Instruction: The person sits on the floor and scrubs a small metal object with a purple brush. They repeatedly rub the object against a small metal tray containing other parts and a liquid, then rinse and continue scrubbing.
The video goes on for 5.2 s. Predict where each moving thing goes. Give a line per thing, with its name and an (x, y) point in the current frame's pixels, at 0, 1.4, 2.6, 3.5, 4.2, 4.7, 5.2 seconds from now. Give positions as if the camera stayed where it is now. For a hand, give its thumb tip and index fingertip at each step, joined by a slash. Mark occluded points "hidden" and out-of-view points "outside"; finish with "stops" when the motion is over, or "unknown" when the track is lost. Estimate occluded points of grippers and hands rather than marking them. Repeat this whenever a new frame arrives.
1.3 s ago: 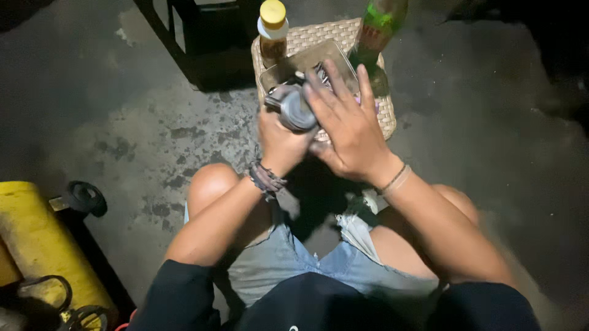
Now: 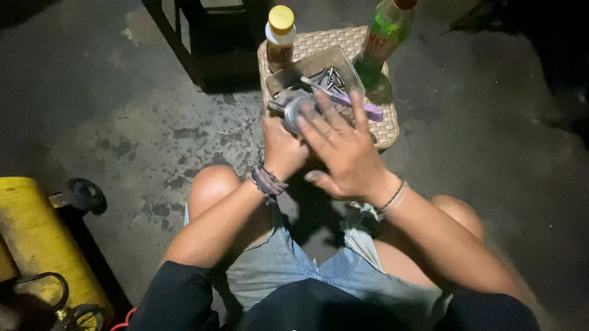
round grey metal part: (298, 114) (299, 118) (308, 127) (308, 126) (305, 125) (307, 124) (309, 128)
left hand: (309, 116)/(312, 106) (320, 120)/(311, 100) (324, 130)/(317, 110) (328, 125)/(322, 108) (317, 120)/(318, 120) (330, 131)/(324, 111) (332, 130)/(324, 110)
right hand: (306, 181)/(298, 118) (310, 159)/(300, 101) (302, 163)/(299, 96) (313, 159)/(311, 94) (308, 178)/(295, 114) (315, 160)/(297, 108) (317, 153)/(304, 94)

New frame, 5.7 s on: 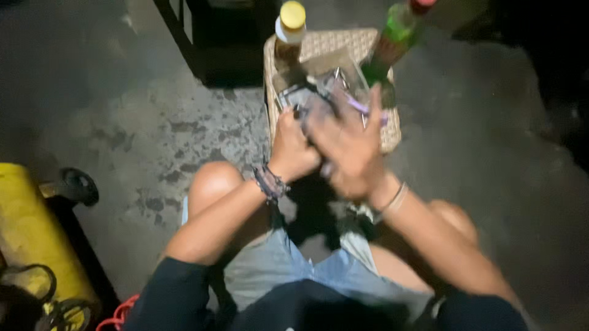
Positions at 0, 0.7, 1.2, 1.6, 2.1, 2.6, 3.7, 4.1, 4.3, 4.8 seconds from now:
round grey metal part: (311, 127) (311, 122) (316, 123) (318, 125) (315, 127) (313, 125) (320, 131) (321, 134) (314, 128) (317, 130)
left hand: (340, 133)/(338, 117) (333, 135)/(335, 113) (334, 134)/(334, 112) (334, 133)/(333, 111) (335, 136)/(332, 112) (335, 135)/(331, 111) (338, 137)/(331, 111) (341, 140)/(332, 115) (341, 141)/(330, 114) (338, 138)/(326, 111)
right hand: (325, 169)/(301, 119) (323, 182)/(299, 131) (332, 181)/(303, 130) (330, 178)/(306, 127) (323, 183)/(300, 135) (324, 190)/(303, 134) (339, 162)/(315, 102) (339, 167)/(315, 107) (324, 183)/(299, 141) (334, 162)/(314, 107)

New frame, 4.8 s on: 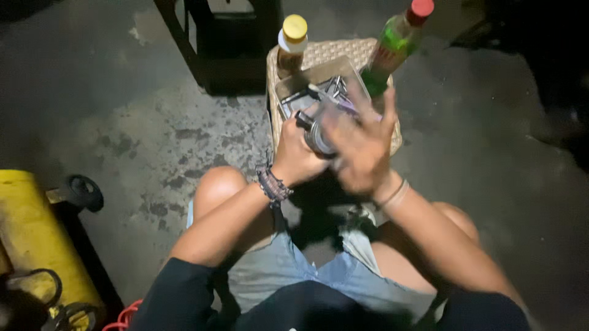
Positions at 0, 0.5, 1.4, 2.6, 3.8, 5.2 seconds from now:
round grey metal part: (318, 135) (322, 131) (320, 132) (330, 129) (338, 127) (322, 138)
dark grey sandpaper piece: hidden hidden (367, 134) (359, 126) (371, 120) (318, 129)
left hand: (339, 143)/(327, 117) (344, 137)/(335, 116) (346, 140)/(334, 126) (351, 133)/(326, 111) (358, 151)/(349, 98) (338, 143)/(331, 128)
right hand: (335, 166)/(315, 113) (338, 164)/(321, 104) (381, 110)/(374, 90) (344, 129)/(345, 107) (355, 122)/(359, 101) (312, 178)/(306, 135)

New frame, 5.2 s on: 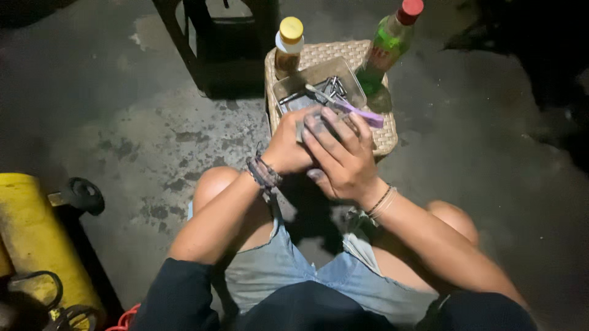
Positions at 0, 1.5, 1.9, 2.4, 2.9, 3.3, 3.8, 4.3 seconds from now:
dark grey sandpaper piece: (315, 127) (328, 119) (320, 131) (327, 118) (325, 116) (315, 125) (327, 114) (321, 125)
left hand: (334, 141)/(328, 127) (336, 145)/(330, 138) (340, 154)/(334, 136) (338, 152)/(332, 135) (335, 151)/(329, 129) (339, 140)/(330, 116) (337, 145)/(328, 124) (346, 150)/(334, 126)
right hand: (309, 175)/(303, 133) (333, 154)/(315, 117) (332, 169)/(310, 134) (337, 158)/(314, 117) (331, 154)/(315, 111) (323, 166)/(308, 126) (343, 136)/(321, 107) (322, 157)/(310, 138)

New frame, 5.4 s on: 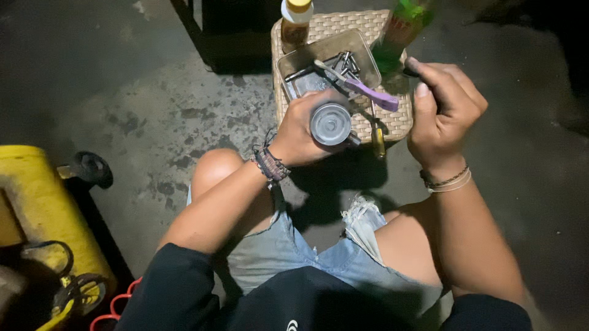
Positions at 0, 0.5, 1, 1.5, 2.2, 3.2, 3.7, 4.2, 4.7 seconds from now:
round grey metal part: (330, 123) (312, 100) (301, 105) (300, 100) (318, 105) (311, 91) (310, 89) (315, 98) (313, 101)
dark grey sandpaper piece: (411, 74) (333, 91) (319, 100) (299, 105) (317, 85) (304, 85) (303, 82) (322, 79) (313, 78)
left hand: (352, 141)/(347, 111) (332, 106)/(317, 91) (321, 113)/(307, 97) (319, 111)/(304, 91) (326, 114)/(313, 102) (317, 103)/(308, 84) (318, 98)/(309, 81) (323, 97)/(318, 90) (324, 103)/(315, 99)
right hand: (422, 82)/(410, 65) (319, 123)/(316, 91) (292, 146)/(286, 101) (294, 180)/(280, 126) (308, 136)/(308, 80) (305, 152)/(291, 102) (299, 152)/(291, 103) (311, 138)/(307, 86) (309, 141)/(305, 88)

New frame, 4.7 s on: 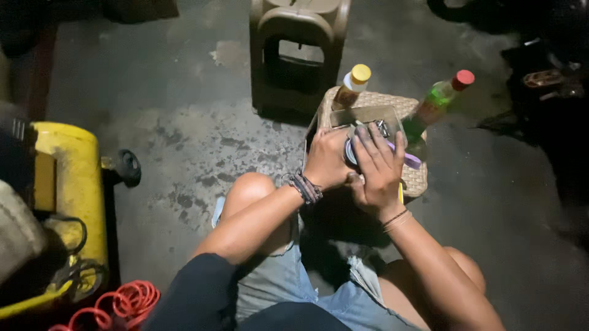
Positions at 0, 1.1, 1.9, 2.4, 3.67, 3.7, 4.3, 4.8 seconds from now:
round grey metal part: (353, 151) (332, 148) (343, 142) stops
dark grey sandpaper piece: (362, 131) (337, 120) (347, 127) (335, 130) (345, 130) (348, 129) stops
left hand: (361, 154)/(356, 149) (337, 155)/(327, 147) (348, 142)/(346, 135) (349, 138)/(347, 128) (357, 149)/(349, 138) (355, 150)/(348, 139) (349, 136)/(345, 130) (356, 140)/(351, 143)
right hand: (348, 178)/(353, 138) (333, 169)/(330, 126) (345, 176)/(338, 135) (324, 188)/(325, 145) (337, 171)/(339, 137) (339, 166)/(341, 134) (335, 173)/(335, 136) (337, 167)/(341, 129)

